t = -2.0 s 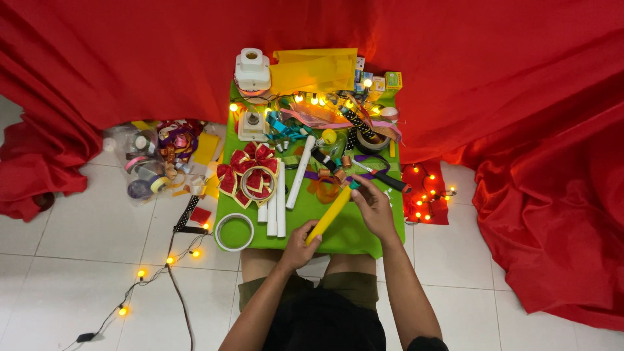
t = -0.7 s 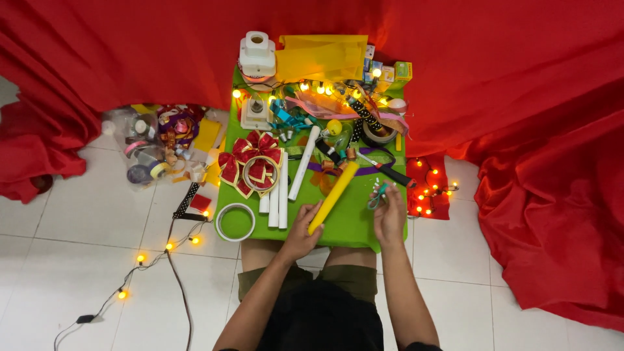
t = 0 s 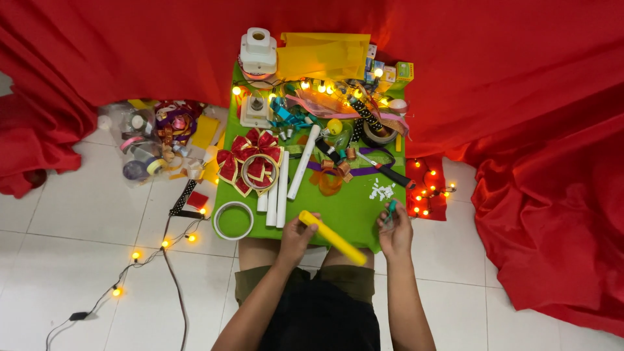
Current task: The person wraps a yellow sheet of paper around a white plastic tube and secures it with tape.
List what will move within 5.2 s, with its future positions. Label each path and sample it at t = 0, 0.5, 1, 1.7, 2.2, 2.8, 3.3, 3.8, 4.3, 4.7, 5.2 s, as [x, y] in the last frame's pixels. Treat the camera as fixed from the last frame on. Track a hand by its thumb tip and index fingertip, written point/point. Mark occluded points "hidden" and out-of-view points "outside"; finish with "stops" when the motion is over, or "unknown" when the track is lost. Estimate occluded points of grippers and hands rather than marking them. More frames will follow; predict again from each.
yellow paper-wrapped tube: [332, 238] [327, 247] [325, 247] [324, 243] [317, 256] [314, 241] [315, 243] stops
teal bulb socket with wires: [392, 207] [361, 225] [337, 232] [333, 235] [323, 213] [314, 195] [319, 200] [320, 202] [324, 207] stops
clear candle-shaped bulb: [343, 137] [343, 137] [343, 137] [343, 137] [343, 137] [343, 137] [343, 137] [356, 147] [331, 184] [331, 184] [340, 189]
left hand: [318, 225]/[320, 217] [337, 251]/[340, 238] [335, 248]/[339, 240] [333, 245]/[338, 238] [329, 231]/[335, 232] [317, 211]/[324, 203] [321, 214]/[328, 205] [321, 218]/[327, 208] [324, 225]/[330, 214] [325, 227]/[329, 215] [320, 222]/[328, 214]
right hand: [399, 206]/[396, 201] [364, 232]/[368, 221] [338, 235]/[339, 224] [333, 243]/[330, 230] [336, 233]/[329, 216] [344, 155]/[351, 146] [333, 144]/[354, 126] [345, 146]/[355, 131] [331, 190]/[333, 166] [330, 190]/[334, 166] [338, 186]/[345, 172]

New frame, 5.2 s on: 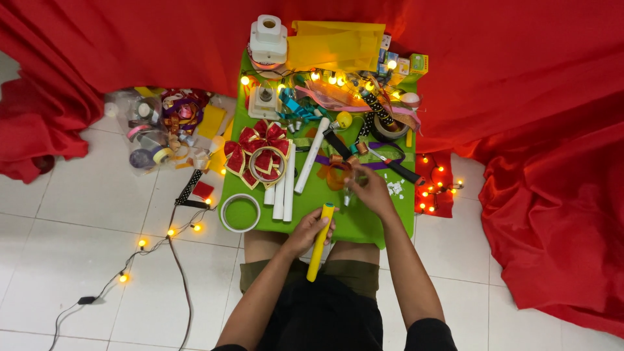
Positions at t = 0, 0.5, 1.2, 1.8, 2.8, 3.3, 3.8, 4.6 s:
yellow paper-wrapped tube: [320, 243] [320, 243] [318, 243] [321, 236] [349, 242] [338, 238] [340, 239] [334, 231]
teal bulb socket with wires: [329, 205] [328, 204] [335, 208] [386, 175] [365, 191] [386, 199] [371, 204] hidden
left hand: [326, 218]/[335, 210] [323, 214]/[334, 208] [328, 219]/[338, 215] [316, 212]/[323, 203] [347, 263]/[351, 243] [330, 259]/[334, 241] [331, 260]/[336, 242] [329, 256]/[332, 237]
right hand: [345, 182]/[353, 168] [340, 193]/[350, 175] [339, 212]/[335, 211] [398, 174]/[389, 175] [375, 191]/[368, 192] [393, 199]/[389, 200] [372, 209]/[375, 206] [343, 222]/[344, 198]

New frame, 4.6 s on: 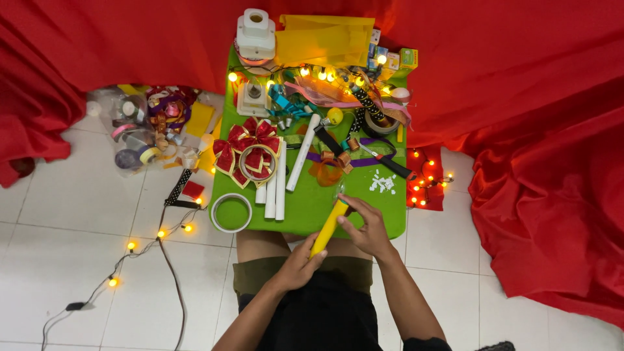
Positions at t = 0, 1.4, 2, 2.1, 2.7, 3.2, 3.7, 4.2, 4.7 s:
clear candle-shaped bulb: [340, 191] [361, 187] [361, 190] [362, 191] [362, 192] [363, 194] [360, 198] [365, 196] [368, 196]
left hand: [324, 254]/[327, 235] [318, 253]/[323, 236] [318, 255]/[321, 237] [319, 256]/[321, 238] [319, 255]/[321, 238] [317, 254]/[319, 236] stops
right hand: [337, 220]/[338, 196] [356, 186]/[371, 162] [369, 188]/[366, 165] [364, 186]/[366, 168] [364, 189]/[364, 172] [370, 192]/[365, 174] [362, 192]/[365, 177] [366, 193]/[365, 176] [370, 195]/[371, 176]

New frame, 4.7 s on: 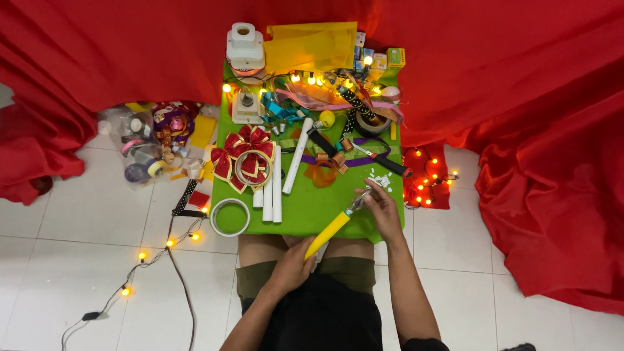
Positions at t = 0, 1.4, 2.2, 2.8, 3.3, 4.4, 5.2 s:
yellow paper-wrapped tube: [327, 235] [358, 186] [355, 185] [357, 188] [351, 201] [325, 199] [324, 201]
teal bulb socket with wires: [348, 213] [384, 166] [378, 169] [375, 165] [362, 156] [314, 155] [314, 157]
clear candle-shaped bulb: [362, 200] [400, 153] [393, 157] [386, 148] [367, 133] [309, 138] [310, 139]
left hand: [315, 256]/[314, 238] [245, 226]/[254, 224] [246, 219]/[254, 216] [229, 259]/[233, 255] [218, 231]/[213, 226] [326, 204]/[326, 193] [327, 208]/[326, 194]
right hand: [365, 199]/[365, 180] [364, 185]/[372, 169] [359, 187]/[367, 170] [359, 188]/[366, 171] [352, 189]/[355, 172] [335, 129]/[336, 119] [329, 120]/[342, 100]

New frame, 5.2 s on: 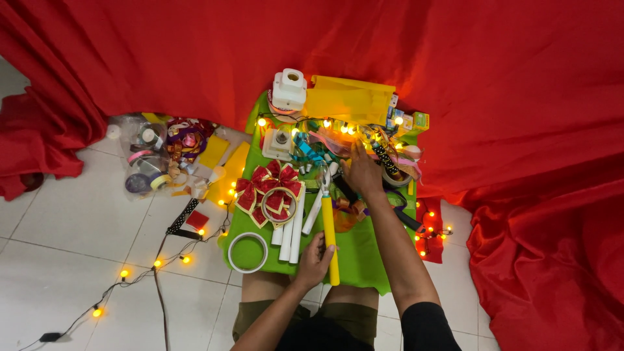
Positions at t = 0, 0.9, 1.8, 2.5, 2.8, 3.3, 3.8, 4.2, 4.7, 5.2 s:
yellow paper-wrapped tube: [331, 241] [324, 240] [313, 260] [302, 262] [301, 264] [228, 244] [209, 245] [212, 247] [217, 247] [250, 253]
teal bulb socket with wires: [326, 195] [317, 197] [307, 211] [293, 216] [292, 218] [190, 206] [165, 214] [169, 216] [177, 213] [223, 214]
clear candle-shaped bulb: [325, 177] [314, 177] [305, 190] [290, 193] [289, 193] [171, 183] [141, 194] [145, 196] [154, 192] [205, 189]
copper glitter ribbon: [343, 148] [348, 159] [360, 257] [325, 271] [323, 275] [300, 264] [304, 258] [311, 255] [311, 254] [325, 248]
left hand: [333, 249]/[332, 233] [326, 245]/[325, 235] [313, 261]/[318, 253] [320, 266]/[309, 258] [322, 268]/[308, 258] [256, 240]/[236, 238] [237, 236]/[218, 240] [237, 238]/[218, 242] [243, 240]/[225, 242] [279, 252]/[261, 247]
right hand: [342, 162]/[356, 144] [351, 179]/[364, 159] [361, 272]/[360, 255] [336, 295]/[333, 274] [328, 301]/[333, 274] [350, 300]/[349, 274] [360, 284]/[369, 261] [376, 271]/[390, 257] [370, 271]/[387, 260] [371, 269]/[386, 257]

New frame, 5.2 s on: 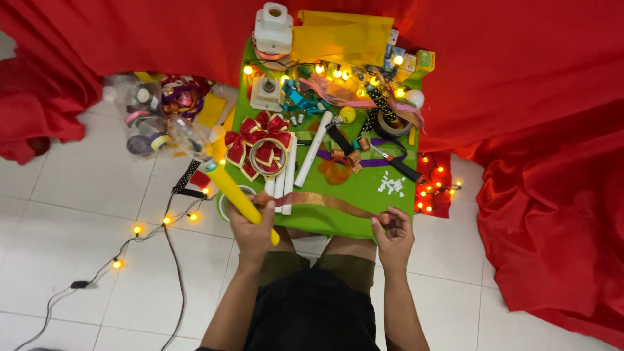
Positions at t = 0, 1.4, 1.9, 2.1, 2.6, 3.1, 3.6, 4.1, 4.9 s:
yellow paper-wrapped tube: [242, 205] [274, 214] [305, 218] [317, 227] [325, 233] [326, 234] [324, 233] [326, 230] [325, 226]
teal bulb socket with wires: [211, 167] [270, 173] [316, 171] [335, 176] [346, 193] [348, 198] [344, 198] stops
clear candle-shaped bulb: [189, 140] [269, 146] [322, 145] [344, 151] [356, 167] [358, 173] [353, 173] stops
copper glitter ribbon: [322, 201] [348, 225] [371, 241] [357, 231] [348, 226] [346, 225] [344, 224] [342, 223] [340, 226]
left hand: [272, 203]/[252, 199] [292, 222]/[284, 214] [304, 218]/[316, 208] [320, 226]/[322, 201] [332, 242]/[330, 214] [333, 241]/[331, 213] [332, 240]/[327, 212] [331, 239]/[326, 205] [326, 241]/[337, 208]
right hand: [373, 221]/[388, 210] [423, 233]/[439, 209] [375, 236]/[384, 217] [356, 229]/[364, 213] [350, 220]/[358, 210] [349, 217]/[355, 211] [347, 213]/[354, 208] stops

